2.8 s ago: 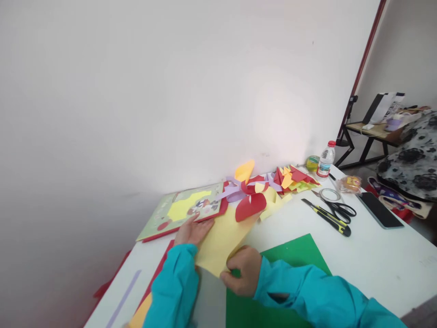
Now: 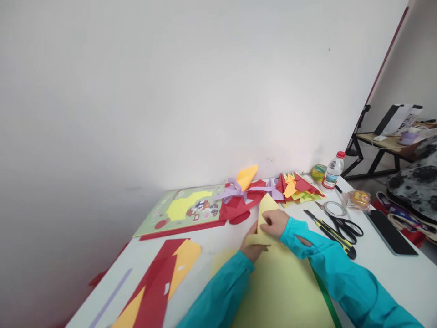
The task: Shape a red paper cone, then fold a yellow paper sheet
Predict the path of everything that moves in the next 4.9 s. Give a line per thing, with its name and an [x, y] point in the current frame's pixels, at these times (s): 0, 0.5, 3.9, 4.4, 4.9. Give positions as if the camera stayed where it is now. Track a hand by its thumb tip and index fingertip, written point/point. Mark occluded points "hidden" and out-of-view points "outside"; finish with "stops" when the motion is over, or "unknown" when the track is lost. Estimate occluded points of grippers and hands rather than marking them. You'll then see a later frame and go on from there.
pale yellow paper cone hat: [266, 219] [269, 215] hidden [255, 201] [255, 202]
orange paper cone hat: [246, 177] [246, 177] [230, 174] [244, 181] [242, 182]
left hand: [272, 239]/[267, 223] [271, 224]/[268, 223] [237, 175]/[234, 175] [249, 175]/[246, 176] [242, 169]/[239, 171]
right hand: [261, 224]/[265, 225] [273, 237]/[277, 249] unknown

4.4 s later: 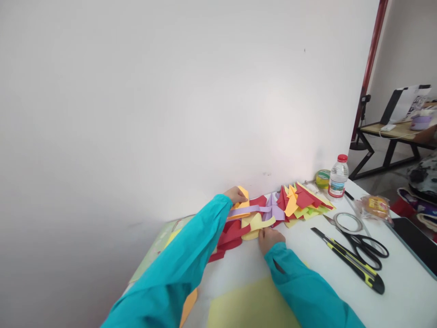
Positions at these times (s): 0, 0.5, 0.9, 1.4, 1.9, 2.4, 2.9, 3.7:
yellow paper sheet: [251, 308] [251, 308] [251, 308] outside outside outside outside outside
left hand: [246, 195]/[243, 196] [228, 196]/[228, 197] outside outside outside outside outside outside

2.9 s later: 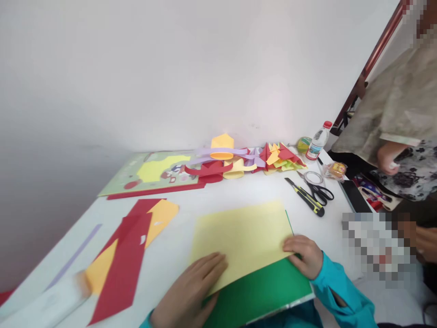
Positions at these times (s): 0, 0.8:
yellow paper sheet: [239, 241] [244, 249]
left hand: [211, 289]/[229, 263] [190, 280]/[197, 277]
right hand: [289, 254]/[281, 253] [292, 254]/[293, 255]

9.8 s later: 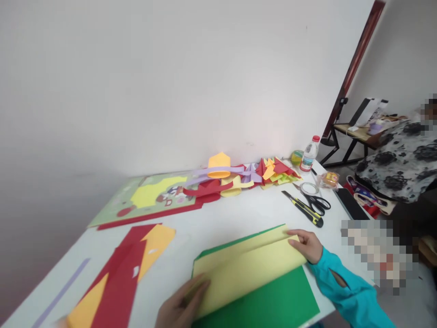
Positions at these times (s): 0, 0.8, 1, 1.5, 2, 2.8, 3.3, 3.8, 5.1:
yellow paper sheet: [247, 269] [241, 262] [241, 262] [240, 263] [238, 263] [242, 259] [242, 259] [243, 256] [256, 264]
left hand: [205, 285]/[205, 279] [243, 287]/[246, 265] [255, 286]/[253, 262] [249, 288]/[251, 264] [246, 285]/[251, 265] [242, 287]/[249, 260] [241, 292]/[247, 261] [242, 290]/[249, 259] [240, 288]/[232, 265]
right hand: [288, 242]/[285, 236] [288, 240]/[285, 235] [290, 239]/[287, 234] [290, 241]/[287, 236] [251, 212]/[248, 194] [287, 238]/[285, 232] [287, 239]/[285, 231] [287, 239]/[286, 230] [291, 242]/[294, 232]

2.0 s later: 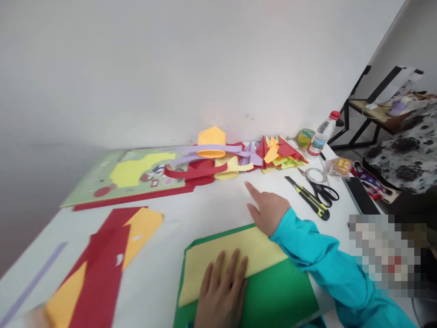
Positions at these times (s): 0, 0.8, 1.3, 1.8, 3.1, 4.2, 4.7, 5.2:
yellow paper sheet: [234, 255] [238, 252] [238, 252] [239, 250] [254, 256] [239, 253] stops
left hand: [243, 278]/[248, 258] [238, 280]/[246, 256] [236, 283]/[244, 257] [238, 281]/[246, 255] [235, 282]/[227, 258] [233, 279]/[229, 252] [233, 279]/[231, 250] [234, 284]/[231, 253]
right hand: [249, 203]/[246, 182] [290, 231]/[287, 223] [289, 232]/[286, 223] [289, 232]/[288, 221] [293, 235]/[297, 223] [294, 234]/[292, 225] [293, 234]/[292, 221] [295, 232]/[291, 220]

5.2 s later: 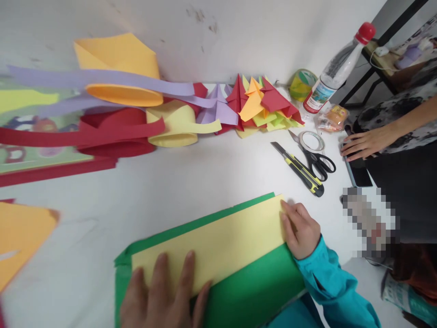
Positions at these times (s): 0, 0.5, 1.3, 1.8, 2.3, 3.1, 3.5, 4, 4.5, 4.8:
yellow paper sheet: [210, 248] [210, 246] [212, 247] [223, 247] [228, 247] [221, 248] [213, 248] [215, 247] [213, 251] [217, 253]
left hand: [206, 282]/[195, 258] [203, 277]/[193, 257] [204, 277]/[192, 257] [206, 280]/[187, 258] [204, 282]/[189, 257] [203, 281]/[190, 257] [204, 277]/[192, 259] [211, 267]/[198, 255] [215, 269]/[197, 252] [215, 268]/[195, 256]
right hand: [285, 216]/[281, 201] [286, 215]/[281, 199] [289, 215]/[282, 199] [288, 214]/[284, 200] [286, 214]/[285, 198] [286, 213]/[283, 200] [282, 215]/[282, 200] [281, 215]/[282, 199] [278, 218]/[283, 200] [249, 244]/[252, 217]

